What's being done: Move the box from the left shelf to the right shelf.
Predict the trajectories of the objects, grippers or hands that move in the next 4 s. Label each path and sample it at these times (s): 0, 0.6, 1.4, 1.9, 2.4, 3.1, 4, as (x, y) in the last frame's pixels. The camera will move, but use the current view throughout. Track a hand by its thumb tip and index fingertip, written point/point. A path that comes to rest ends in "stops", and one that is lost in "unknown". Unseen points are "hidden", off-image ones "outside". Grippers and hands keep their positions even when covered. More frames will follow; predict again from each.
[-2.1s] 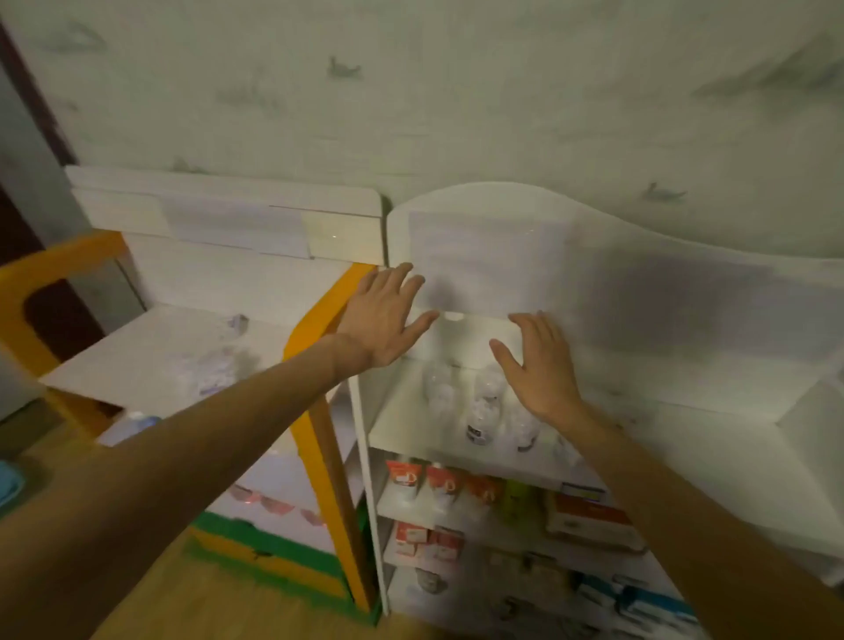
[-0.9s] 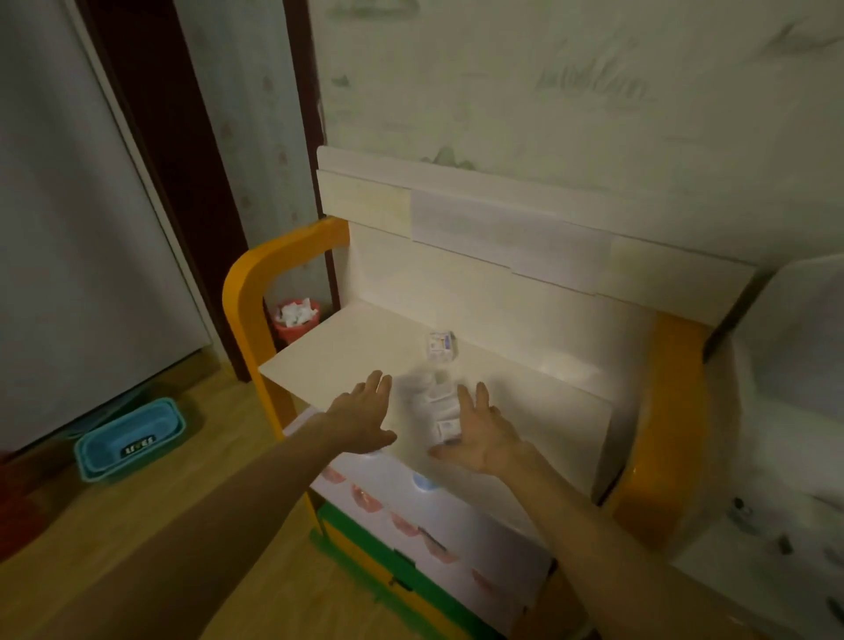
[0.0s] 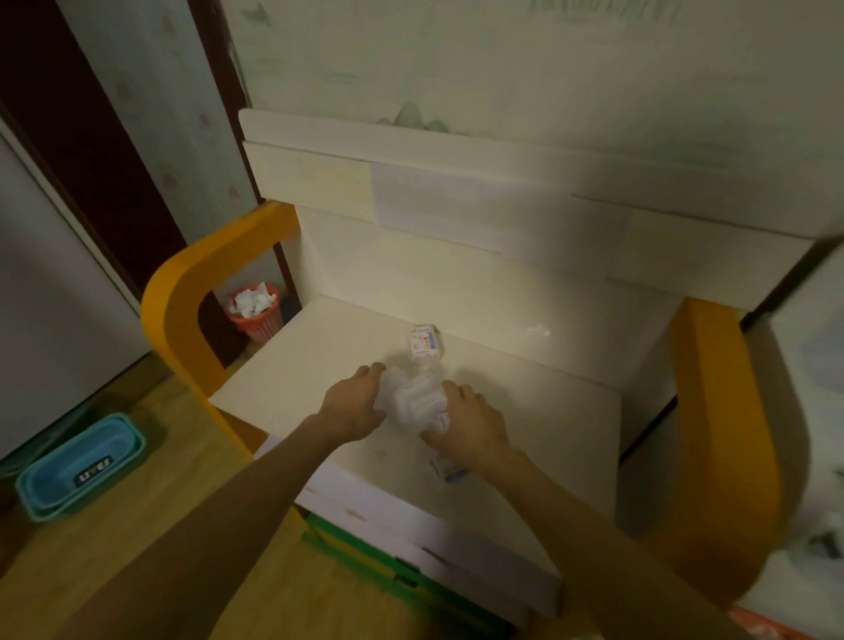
small clear plastic box with white and blue label: (390, 388) (385, 386) (491, 345) outside outside outside outside
small clear plastic box with white and blue label: (437, 420) (455, 420) (637, 409) outside outside outside outside
left hand: (388, 412)/(383, 369) (383, 406)/(378, 378) (496, 363)/(505, 320) outside outside outside outside
right hand: (421, 430)/(441, 394) (438, 428)/(470, 374) (605, 419)/(654, 382) outside outside outside outside

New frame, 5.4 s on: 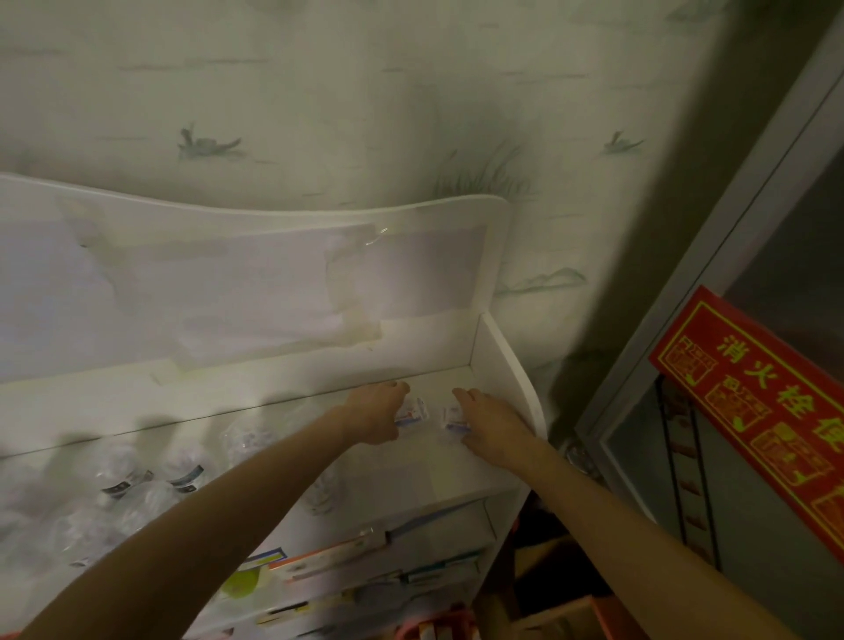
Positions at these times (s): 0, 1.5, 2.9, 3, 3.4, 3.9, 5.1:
left hand: (397, 430)/(403, 389) (386, 418)/(376, 365) unknown
right hand: (463, 431)/(454, 389) (453, 425)/(466, 375) outside outside outside outside outside

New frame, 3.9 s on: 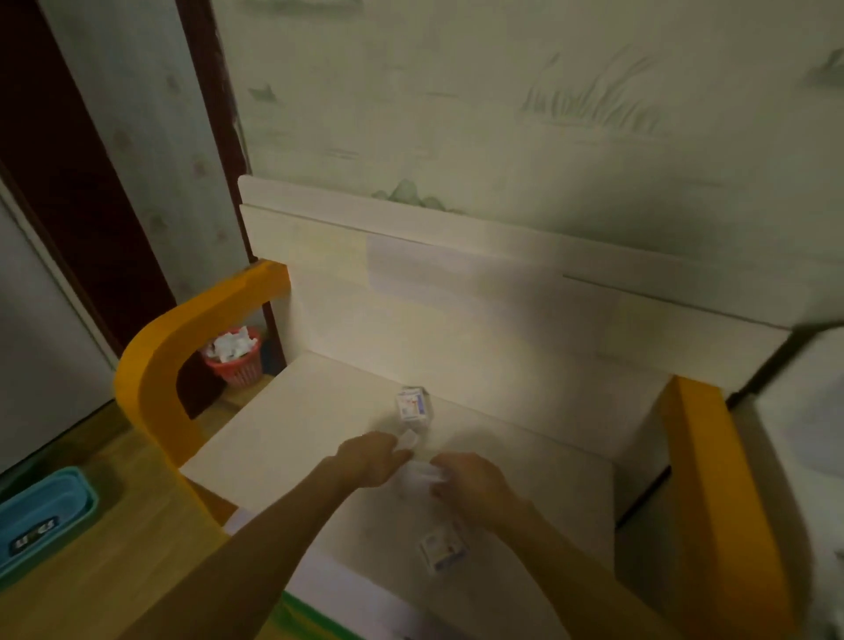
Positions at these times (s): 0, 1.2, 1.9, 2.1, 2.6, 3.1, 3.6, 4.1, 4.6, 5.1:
small clear plastic box with white and blue label: (407, 441) (507, 437) outside outside outside outside outside outside outside outside
small clear plastic box with white and blue label: (425, 475) (620, 515) outside outside outside outside outside outside outside outside
left hand: (410, 449)/(389, 454) (510, 478)/(510, 408) outside outside outside outside outside outside outside outside
right hand: (431, 482)/(433, 475) (599, 481)/(623, 478) outside outside outside outside outside outside outside outside

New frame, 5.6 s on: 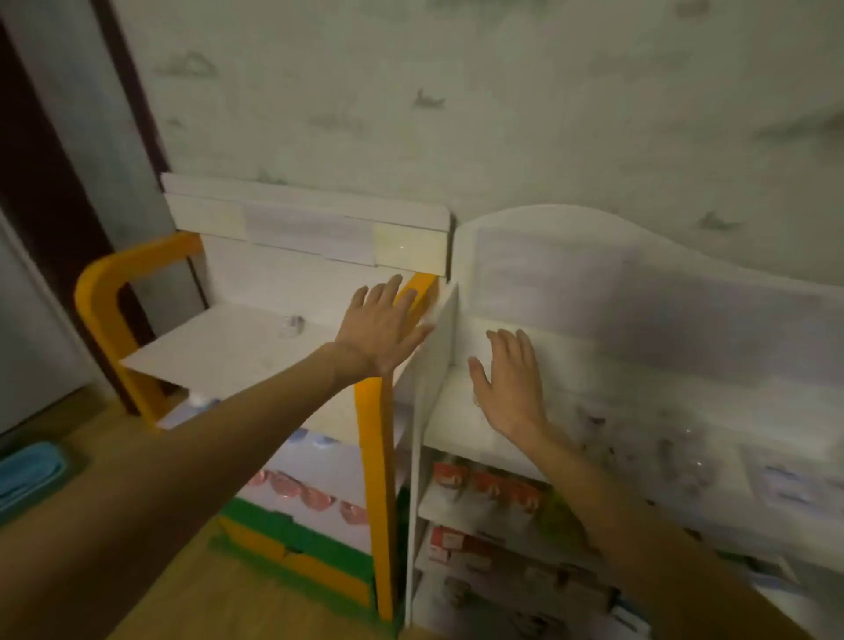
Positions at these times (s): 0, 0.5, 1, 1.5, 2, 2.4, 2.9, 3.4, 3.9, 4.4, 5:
small clear plastic box with white and blue label: (293, 325) (293, 325) (293, 325) (293, 325) (291, 324) (291, 325) (296, 302) (361, 272) (492, 312) (654, 386) (777, 472)
small clear plastic box with white and blue label: (279, 381) (279, 381) (280, 363) (298, 336) (304, 323) (303, 327) (315, 307) (389, 279) (552, 351) (733, 433) outside
left hand: (429, 322)/(412, 287) (243, 376)/(223, 360) (260, 345)/(251, 330) (282, 332)/(275, 318) (293, 325)/(291, 317) (289, 333)/(293, 307) (295, 305)/(292, 285) (361, 285)/(354, 247) (489, 341)/(496, 286) (661, 414)/(669, 367) (781, 493)/(798, 452)
right hand: (474, 355)/(491, 331) (281, 411)/(288, 381) (276, 369)/(289, 359) (294, 340)/(305, 331) (297, 334)/(311, 321) (297, 336)/(313, 318) (296, 316)/(330, 291) (364, 291)/(404, 257) (522, 360)/(580, 328) (700, 435)/(768, 421) (818, 516)/outside

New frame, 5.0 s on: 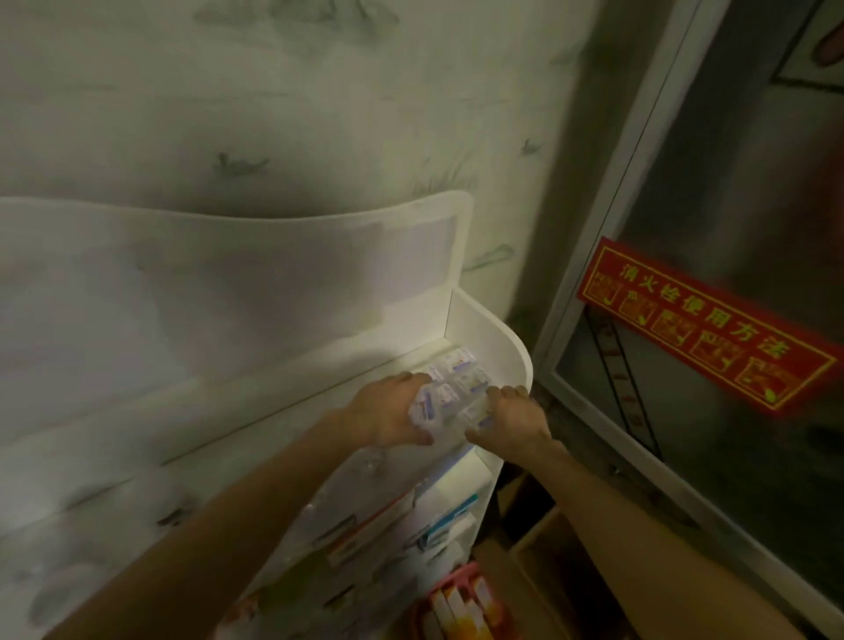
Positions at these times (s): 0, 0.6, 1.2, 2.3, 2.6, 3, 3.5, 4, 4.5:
small clear plastic box with white and blue label: (472, 380) (472, 380) (472, 380) (472, 380) (472, 380) (472, 380) (461, 360) (470, 374) hidden
small clear plastic box with white and blue label: (427, 408) (470, 415) (467, 412) (470, 399) (480, 397) (489, 397) (498, 393) stops
small clear plastic box with white and blue label: (477, 412) (476, 391) (474, 388) (482, 391) (484, 388) (493, 390) hidden hidden hidden
left hand: (437, 439)/(431, 383) (467, 443)/(459, 389) (453, 434)/(443, 384) (478, 456)/(455, 415) (490, 455)/(464, 405) (493, 442)/(467, 401) (457, 403)/(423, 380) (461, 409)/(430, 386) (444, 386)/(416, 363)
right hand: (464, 428)/(487, 394) (471, 405)/(475, 373) (483, 391)/(470, 370) (490, 436)/(486, 395) (499, 427)/(489, 388) (503, 419)/(498, 379) (456, 391)/(445, 365) (466, 380)/(463, 384) (446, 369)/(436, 353)

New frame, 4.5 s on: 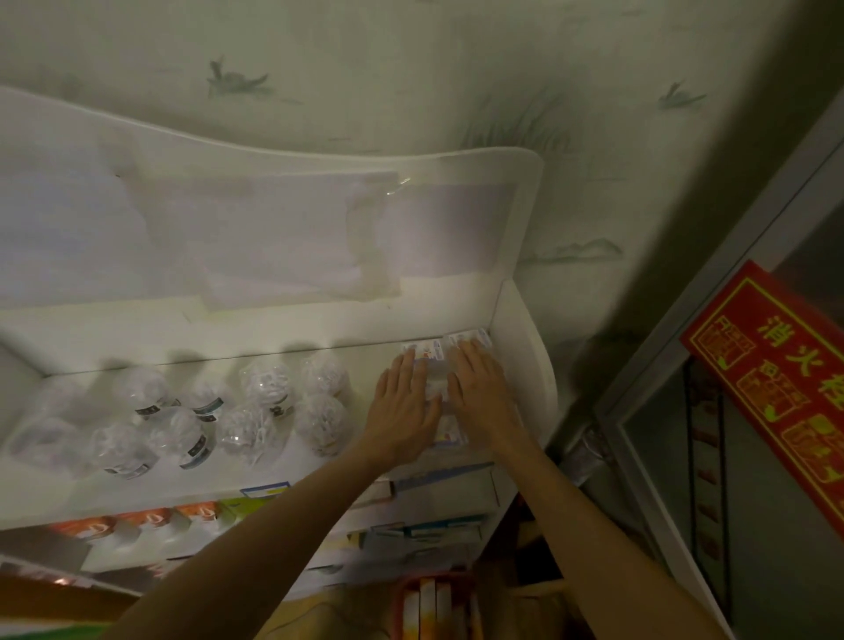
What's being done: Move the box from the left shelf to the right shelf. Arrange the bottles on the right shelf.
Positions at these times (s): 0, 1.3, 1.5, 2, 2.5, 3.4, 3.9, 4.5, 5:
left hand: (437, 392)/(421, 354) (458, 415)/(434, 372) (460, 417)/(436, 373) (462, 417)/(438, 373) (461, 417)/(443, 372) (462, 421)/(442, 377) (462, 418)/(441, 374) (461, 417)/(440, 373) (448, 396)/(429, 355)
right hand: (452, 374)/(456, 350) (465, 400)/(471, 362) (471, 386)/(472, 364) stops

